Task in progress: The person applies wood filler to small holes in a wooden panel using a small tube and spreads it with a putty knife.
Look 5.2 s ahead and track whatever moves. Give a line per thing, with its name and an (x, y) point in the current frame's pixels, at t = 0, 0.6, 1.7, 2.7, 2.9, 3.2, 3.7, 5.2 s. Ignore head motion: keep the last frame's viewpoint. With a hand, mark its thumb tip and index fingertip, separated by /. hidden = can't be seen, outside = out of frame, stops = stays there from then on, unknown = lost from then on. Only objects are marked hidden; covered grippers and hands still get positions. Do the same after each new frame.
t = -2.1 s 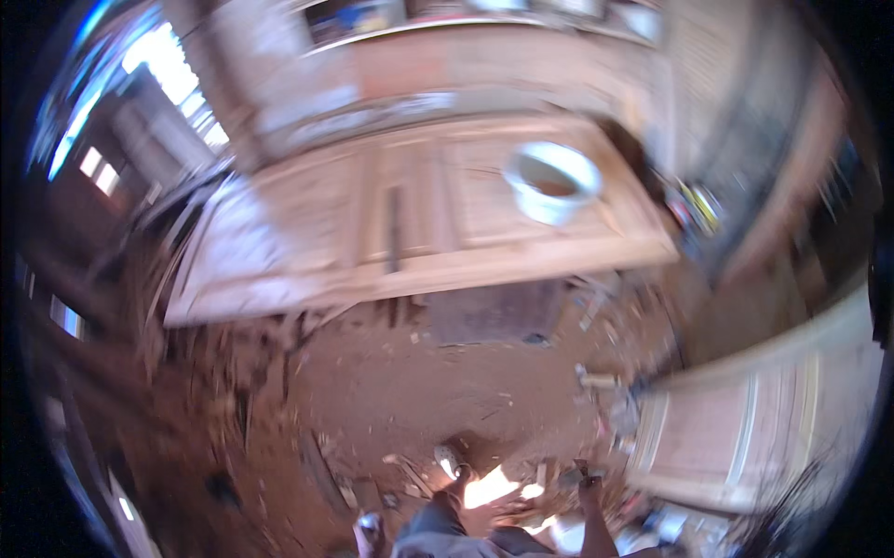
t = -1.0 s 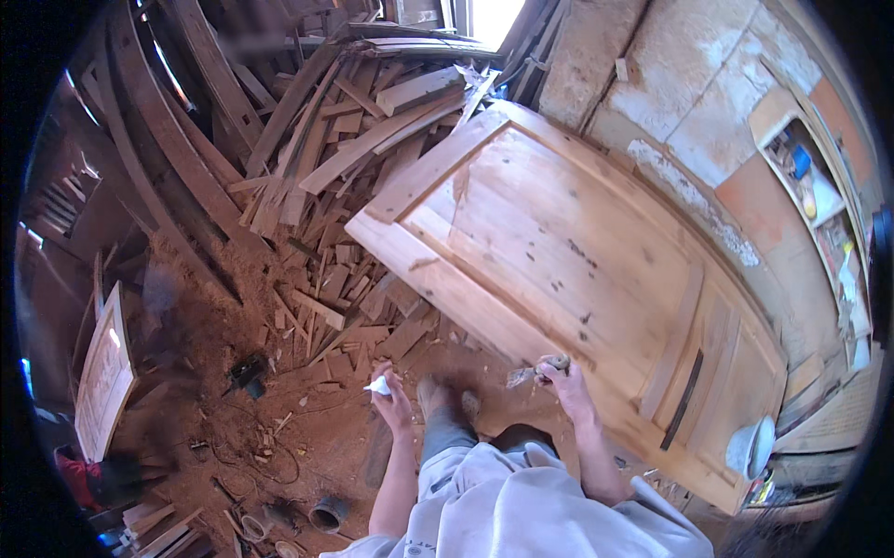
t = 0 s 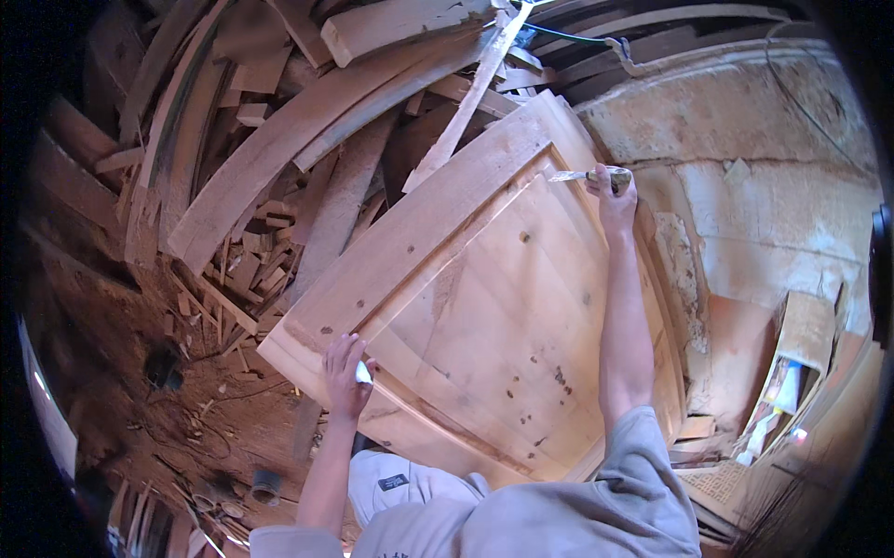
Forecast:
metal putty knife: (588, 176) (578, 166) (576, 163) (570, 170) (574, 164) (574, 154) (571, 162) (575, 154)
right hand: (600, 166)/(605, 172) (588, 154)/(593, 160) (582, 150)/(589, 157) (578, 157)/(585, 164) (578, 151)/(587, 159) (577, 142)/(586, 151) (576, 149)/(585, 157) (561, 148)/(574, 158)

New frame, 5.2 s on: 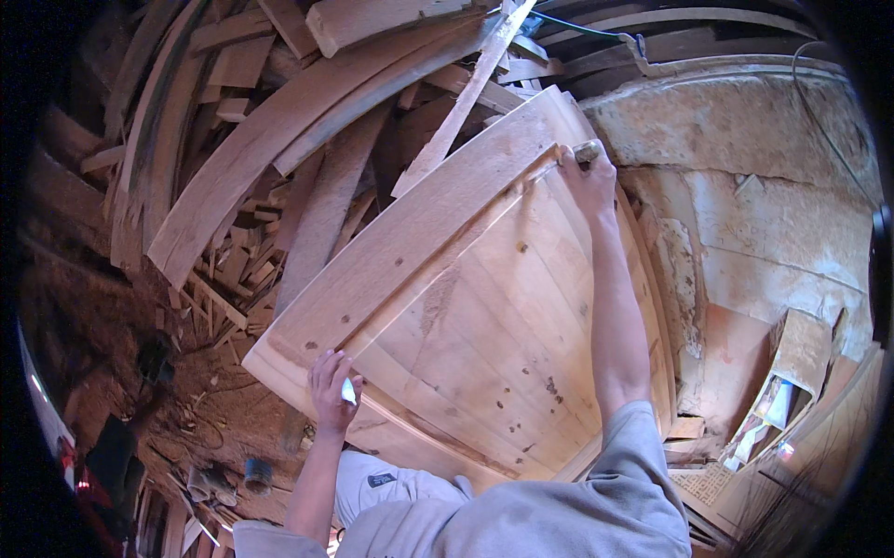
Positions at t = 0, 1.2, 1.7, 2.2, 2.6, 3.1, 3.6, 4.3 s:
metal putty knife: (578, 155) (580, 136) (538, 298) (500, 345) stops
small white squeeze bottle with nozzle: (348, 392) (348, 393) (344, 386) (412, 349) (524, 274) (576, 201) (566, 189) (564, 189)
left hand: (359, 377)/(349, 360) (357, 377)/(348, 361) (356, 374)/(348, 360) (427, 347)/(422, 320) (534, 286)/(529, 270) (442, 174)/(418, 164) (436, 173)/(412, 179) (437, 174)/(412, 181)
right hand: (564, 150)/(577, 161) (565, 133)/(578, 141) (533, 295)/(554, 294) (480, 328)/(505, 300) (531, 290)/(522, 279) (585, 199)/(573, 200) (572, 186)/(564, 190) (571, 186)/(562, 191)

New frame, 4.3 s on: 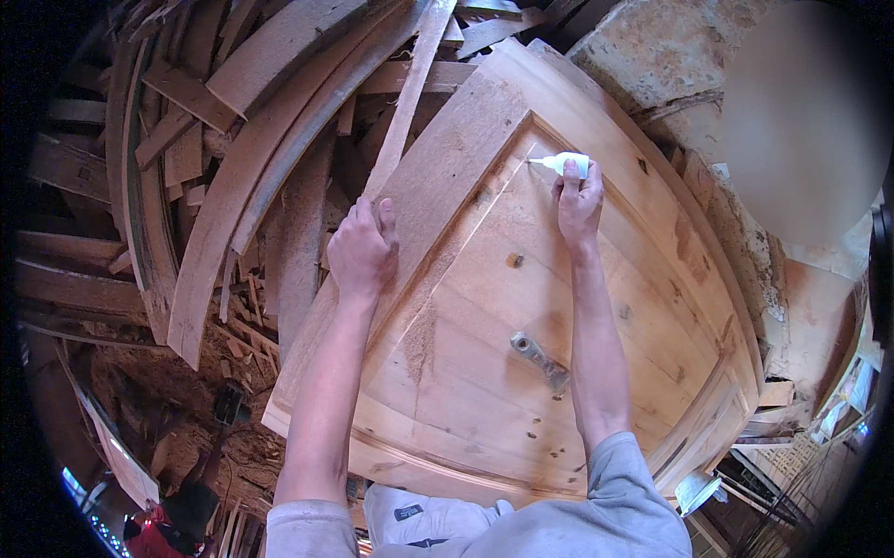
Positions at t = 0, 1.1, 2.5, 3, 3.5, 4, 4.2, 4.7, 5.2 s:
small white squeeze bottle with nozzle: (566, 165) (564, 165) (569, 176) (576, 181) (575, 181) (578, 183) (579, 182) (561, 160) (561, 160)
right hand: (572, 159)/(566, 168) (570, 159)/(564, 166) (575, 169)/(570, 176) (580, 174)/(576, 182) (580, 174)/(576, 183) (582, 177)/(578, 185) (584, 174)/(579, 182) (565, 154)/(563, 161) unknown

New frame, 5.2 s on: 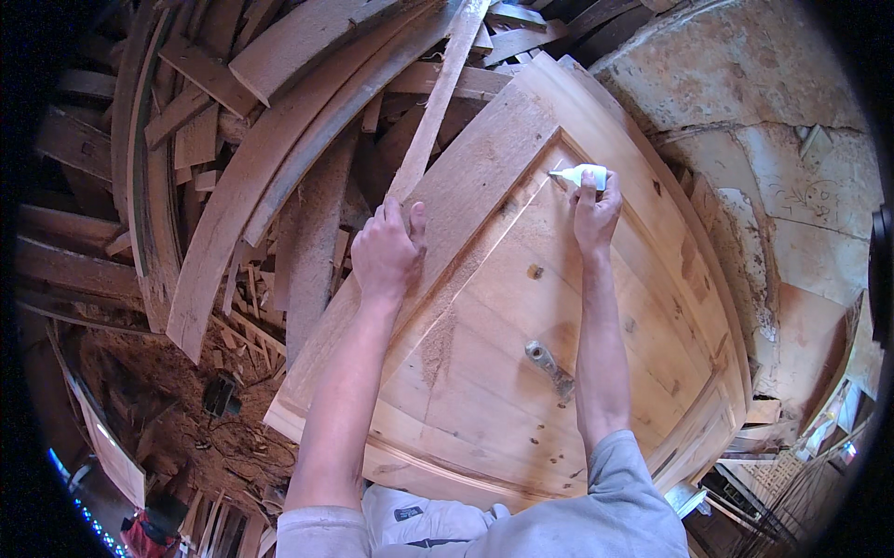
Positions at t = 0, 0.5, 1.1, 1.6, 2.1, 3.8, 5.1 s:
small white squeeze bottle with nozzle: (584, 176) (584, 176) (640, 359) (597, 463) (632, 430) (643, 314) (645, 315)
left hand: (418, 205)/(394, 214) (418, 206)/(394, 212) (414, 204)/(389, 213) (345, 204)/(339, 185) (273, 471)/(264, 458) (427, 543)/(422, 537) (433, 545)/(426, 538)

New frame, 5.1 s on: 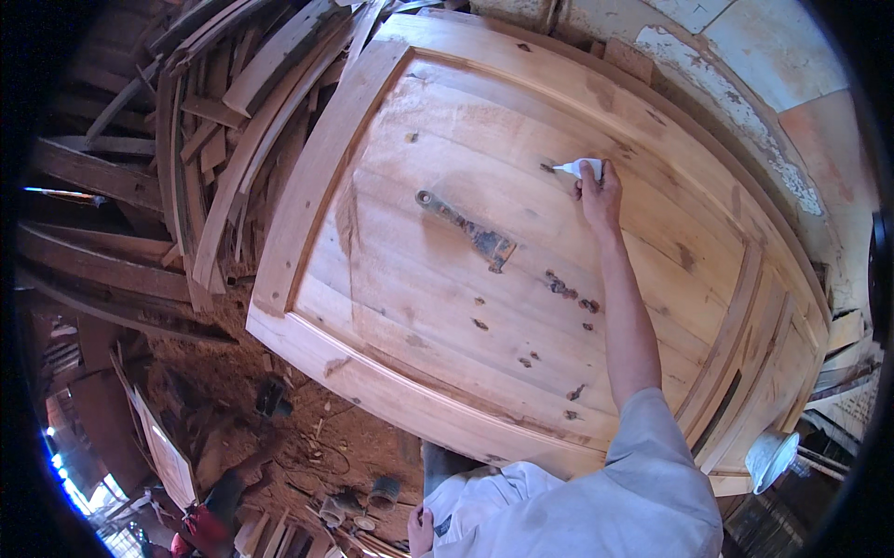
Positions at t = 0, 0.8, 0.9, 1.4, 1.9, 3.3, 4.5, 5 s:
metal putty knife: (468, 227) (468, 227) (468, 227) (468, 227) (468, 227) (467, 245) (508, 293) (381, 463)
small white squeeze bottle with nozzle: (583, 169) (581, 165) (580, 164) (586, 167) (557, 255) (615, 278) (613, 274) (565, 233)
left hand: (426, 510)/(425, 504) (429, 510)/(422, 503) (428, 510)/(422, 503) (430, 511)/(425, 505) (398, 404)/(389, 388) (427, 258)/(442, 240) (476, 315)/(484, 297) (392, 481)/(385, 474)
right hand: (582, 163)/(586, 172) (582, 159)/(585, 169) (581, 159)/(584, 168) (584, 163)/(584, 169) (565, 250)/(554, 255) (625, 275)/(614, 276) (623, 270)/(611, 271) (566, 228)/(566, 233)

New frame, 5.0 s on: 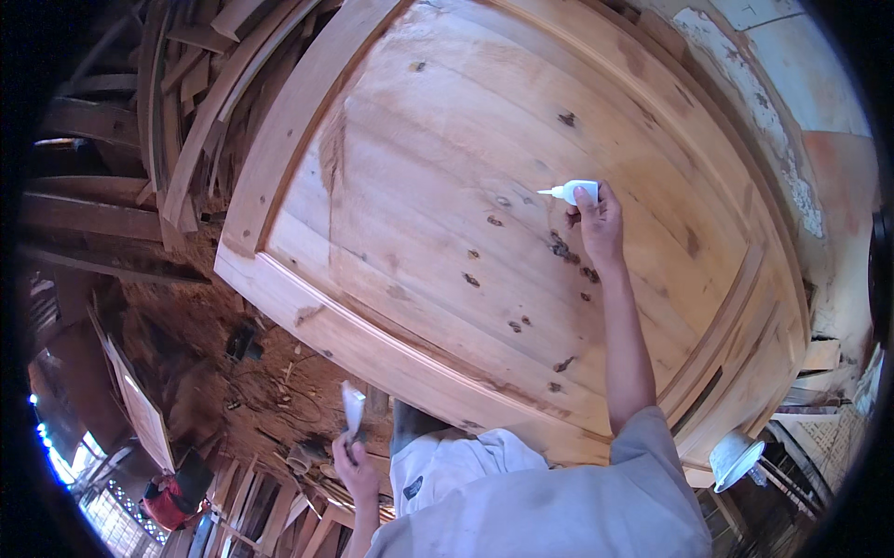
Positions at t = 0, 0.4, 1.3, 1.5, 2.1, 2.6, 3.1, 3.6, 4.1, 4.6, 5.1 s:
metal putty knife: (352, 423) (333, 449) (341, 443) (344, 444) (342, 444) (344, 446) (347, 444) (350, 443) (352, 444) (367, 442) (334, 431)
small white squeeze bottle with nozzle: (576, 193) (565, 194) (545, 194) (541, 191) (542, 193) (527, 203) (537, 204) (540, 204) (546, 208) (605, 236) (666, 364)
left hand: (363, 443)/(356, 435) (346, 466)/(349, 465) (350, 462)/(348, 459) (351, 462)/(349, 460) (351, 463)/(348, 460) (353, 464)/(351, 462) (356, 464)/(351, 462) (357, 462)/(354, 459) (360, 462)/(358, 460) (374, 464)/(374, 463) (347, 435)/(356, 441)
right hand: (578, 188)/(576, 193) (565, 190)/(567, 197) (543, 190)/(549, 197) (540, 188)/(546, 195) (540, 191)/(545, 196) (526, 199)/(534, 205) (536, 199)/(543, 204) (539, 200)/(544, 205) (547, 205)/(553, 211) (616, 235)/(606, 235) (673, 368)/(663, 364)

